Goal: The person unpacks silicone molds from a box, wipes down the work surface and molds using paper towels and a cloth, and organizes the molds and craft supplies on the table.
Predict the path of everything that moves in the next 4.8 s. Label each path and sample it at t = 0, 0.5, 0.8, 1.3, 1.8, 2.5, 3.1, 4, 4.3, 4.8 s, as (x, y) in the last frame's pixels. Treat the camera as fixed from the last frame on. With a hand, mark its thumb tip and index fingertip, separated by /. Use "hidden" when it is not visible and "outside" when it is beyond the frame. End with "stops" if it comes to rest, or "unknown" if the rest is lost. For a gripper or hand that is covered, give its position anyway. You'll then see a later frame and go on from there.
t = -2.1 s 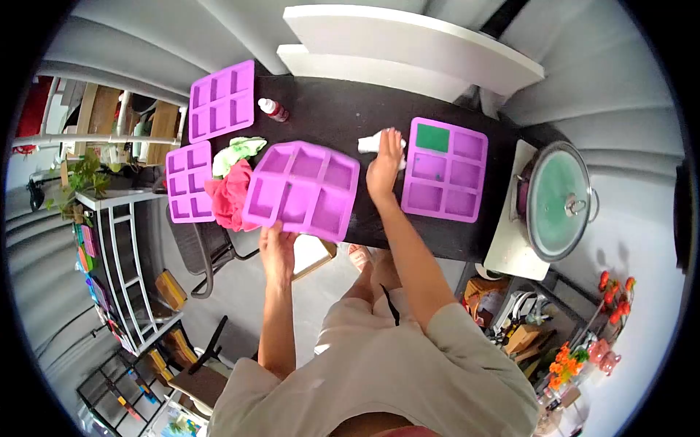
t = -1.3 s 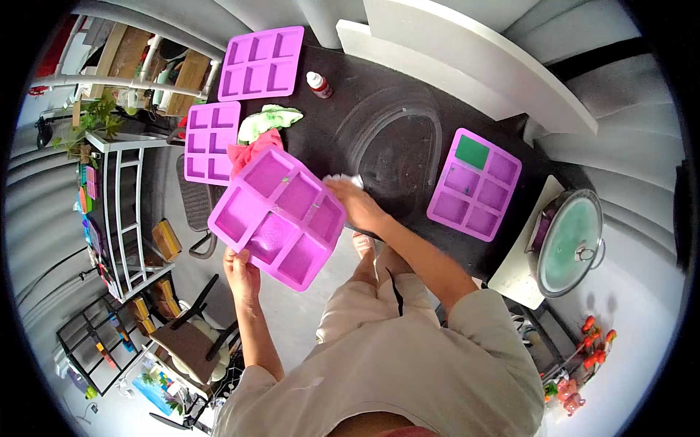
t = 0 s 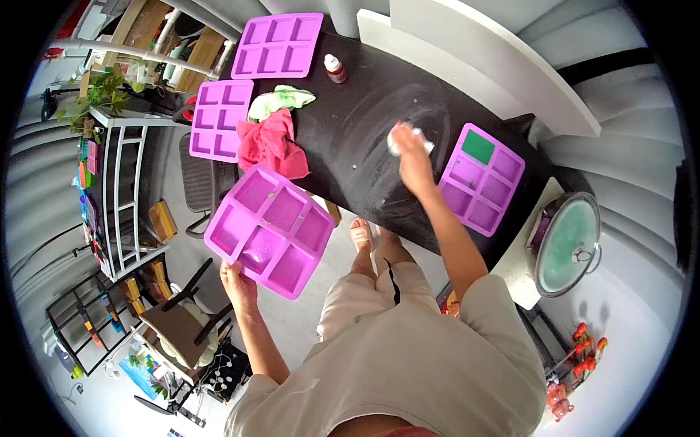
empty purple silicone mold: (270, 229) (268, 234) (268, 234) (264, 243) (260, 244) (260, 250) (257, 267) (260, 278) (264, 273) (265, 254)
white paper towel: (409, 141) (396, 182) (392, 187) (373, 131) (357, 150) (368, 96) (382, 145) hidden hidden hidden
pink cloth: (271, 143) (271, 143) (271, 143) (271, 143) (271, 143) (271, 143) (271, 143) (271, 143) (269, 148) (377, 97)
left hand: (236, 258)/(236, 250) (237, 264)/(238, 254) (237, 263)/(236, 254) (236, 272)/(235, 263) (236, 273)/(235, 264) (238, 279)/(239, 275) (239, 296)/(238, 288) (243, 300)/(244, 296) (246, 300)/(247, 295) (242, 281)/(244, 275)
right hand: (405, 152)/(395, 133) (388, 190)/(382, 169) (387, 196)/(376, 178) (368, 142)/(357, 124) (364, 141)/(357, 133) (373, 109)/(364, 96) (391, 159)/(379, 144) (277, 196)/(271, 178) (268, 171)/(259, 153) (377, 117)/(376, 102)

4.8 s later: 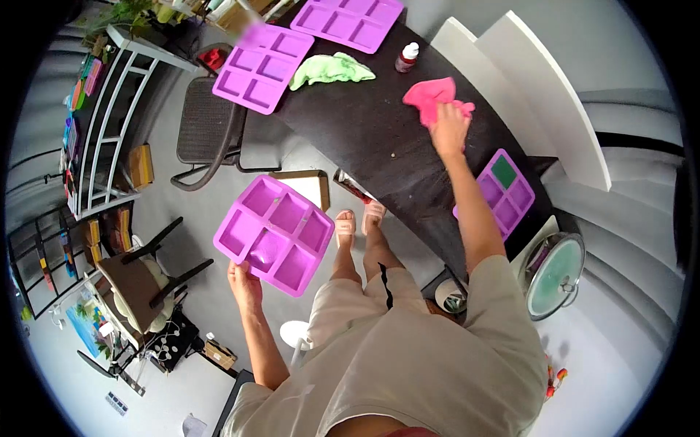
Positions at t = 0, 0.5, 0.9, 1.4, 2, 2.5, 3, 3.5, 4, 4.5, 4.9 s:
empty purple silicone mold: (275, 233) (288, 226) (300, 220) (302, 226) (309, 224) (295, 229) (327, 226) (462, 170) (487, 148) (484, 130) (484, 130)
purple mold with one green soap: (500, 194) (500, 194) (500, 194) (500, 194) (500, 194) (500, 194) (500, 194) (500, 194) (500, 194) (509, 206) (457, 212)
pink cloth: (436, 102) (398, 162) (436, 133) (461, 156) (476, 150) (421, 105) (405, 165) (505, 214) (476, 251) (471, 286) (459, 275)
left hand: (240, 258)/(244, 252) (246, 252)/(250, 247) (249, 246)/(251, 238) (247, 247)/(250, 241) (248, 246)/(252, 240) (246, 259)/(249, 247) (258, 245)/(262, 235) (407, 135)/(414, 134) (450, 174)/(442, 159) (481, 217)/(475, 214) (422, 223)/(419, 218)
right hand: (431, 120)/(437, 106) (389, 175)/(397, 158) (426, 151)/(436, 139) (444, 164)/(462, 155) (460, 153)/(486, 147) (403, 116)/(418, 101) (404, 174)/(406, 162) (524, 235)/(520, 211) (489, 258)/(483, 247) (470, 295)/(478, 287) (448, 273)/(466, 264)

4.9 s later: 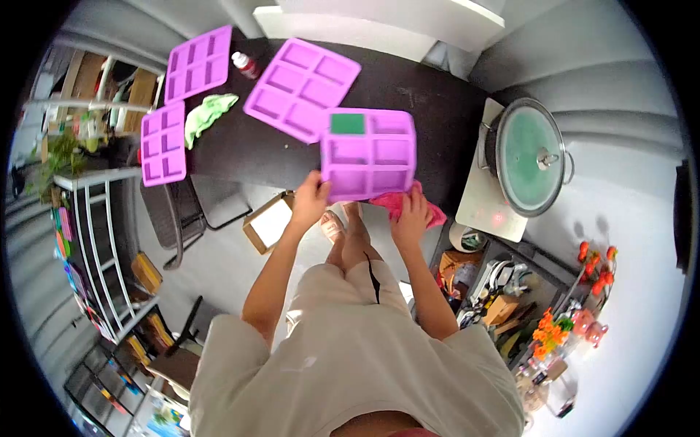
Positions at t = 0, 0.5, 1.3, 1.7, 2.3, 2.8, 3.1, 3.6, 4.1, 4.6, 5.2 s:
empty purple silicone mold: (302, 88) (302, 88) (302, 88) (302, 88) (302, 88) (279, 77) (283, 81) (306, 85) stops
purple mold with one green soap: (369, 153) (314, 166) (315, 166) (323, 158) (402, 126) (390, 98) stops
pink cloth: (410, 208) (439, 152) (401, 94) (406, 169) (425, 201) (413, 170) (412, 169) (309, 163) (221, 166) (232, 245) (252, 204)
left hand: (328, 181)/(326, 179) (277, 198)/(278, 200) (280, 198)/(281, 196) (291, 195)/(292, 186) (353, 139)/(361, 131) (302, 111)/(307, 116) (291, 117)/(297, 116) (343, 111)/(356, 110) (241, 237)/(247, 226) (226, 257)/(237, 246) (247, 200)/(248, 197)
right hand: (399, 212)/(409, 193) (422, 148)/(439, 138) (379, 100)/(387, 83) (390, 185)/(387, 162) (408, 212)/(415, 193) (393, 174)/(402, 156) (391, 174)/(400, 156) (304, 188)/(305, 164) (215, 181)/(208, 166) (225, 241)/(227, 233) (278, 188)/(282, 184)

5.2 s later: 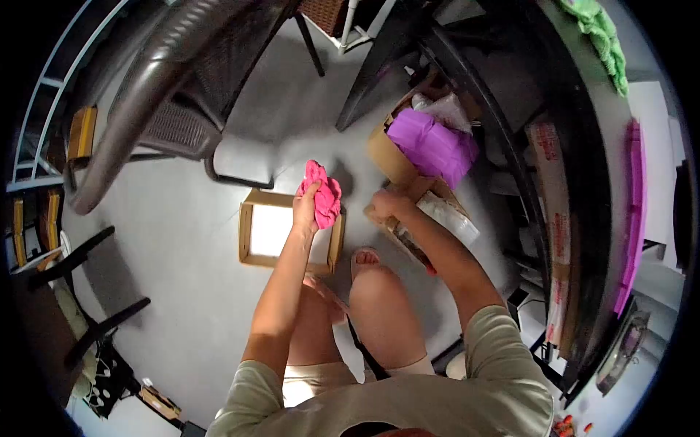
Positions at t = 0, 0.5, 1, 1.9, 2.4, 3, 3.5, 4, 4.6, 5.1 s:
pink cloth: (320, 194) (322, 159) (320, 151) (319, 156) (321, 160) (360, 232) (627, 271) hidden hidden hidden
small red bottle with white cap: hidden hidden hidden hidden (369, 115) (433, 191) (654, 130) (659, 126) stops
cardboard box of purple molds: (427, 140) (413, 142) (427, 152) (444, 174) stops
small cardboard box with plastic wrap: (429, 224) (461, 275) stops
left hand: (319, 181)/(320, 176) (327, 154)/(325, 148) (323, 158)/(318, 148) (322, 159)/(321, 147) (326, 162)/(318, 149) (379, 211)/(369, 193) (665, 248)/(599, 118) unknown
right hand: (369, 204)/(378, 202) (394, 118)/(395, 115) (414, 125)/(423, 126) (416, 93)/(420, 88) (364, 127)/(369, 126) (414, 239)/(427, 210) (647, 132)/(651, 119) unknown

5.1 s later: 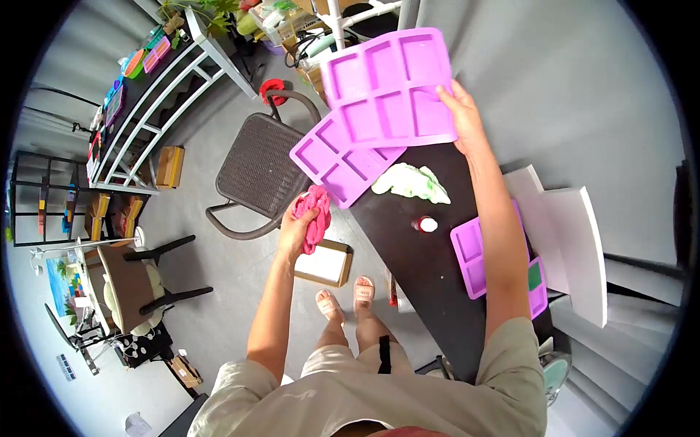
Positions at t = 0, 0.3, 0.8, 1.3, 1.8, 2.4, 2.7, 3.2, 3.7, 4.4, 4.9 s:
empty purple silicone mold: (390, 88) (347, 151) (369, 128) (415, 122) stops
empty purple silicone mold: (342, 163) (342, 163) (370, 133) (415, 126) stops
pink cloth: (314, 215) (314, 217) (331, 190) (365, 204) (307, 274) (271, 315) (273, 325) (249, 341) (233, 303) (263, 274) (220, 307)
shallow cardboard box with white lining: (322, 262) (322, 262) (322, 262) (322, 262) (322, 262) (322, 262) (322, 262) (322, 262) (322, 262) (331, 244) (257, 296)
left hand: (317, 209)/(312, 195) (321, 209)/(313, 186) (340, 185)/(335, 156) (371, 202)/(363, 176) (308, 267)/(307, 253) (268, 310)/(266, 297) (267, 321)/(264, 309) (242, 337)/(241, 326) (228, 300)/(229, 291) (261, 272)/(261, 267) (215, 305)/(216, 299)
right hand: (435, 89)/(426, 83) (375, 129)/(378, 118) (406, 115)/(406, 109) (456, 151)/(454, 133) (413, 229)/(427, 212) (412, 233)/(429, 217) (407, 264)/(427, 247) (313, 295)/(313, 276) (317, 276)/(324, 274) (332, 265)/(331, 266) (292, 309)/(295, 309)

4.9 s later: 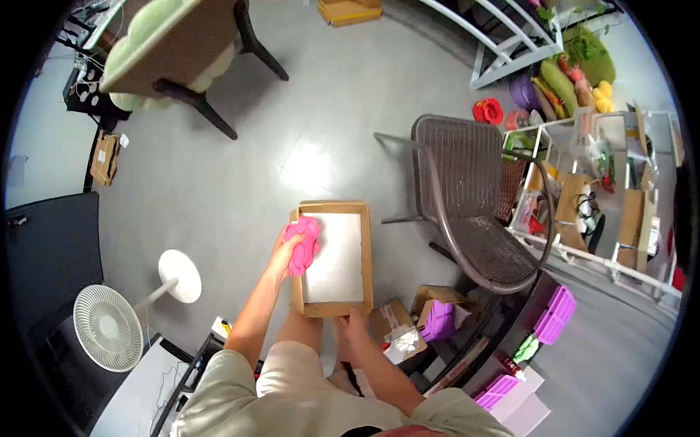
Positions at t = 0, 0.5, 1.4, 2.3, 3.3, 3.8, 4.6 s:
pink cloth: (303, 243) (249, 147) outside outside outside outside outside
shallow cardboard box with white lining: (332, 258) (336, 126) outside outside outside outside hidden
left hand: (303, 236)/(304, 223) (250, 133)/(261, 127) outside outside outside outside outside
right hand: (349, 304)/(348, 304) (353, 190)/(350, 193) (364, 18)/(358, 21) outside outside outside outside

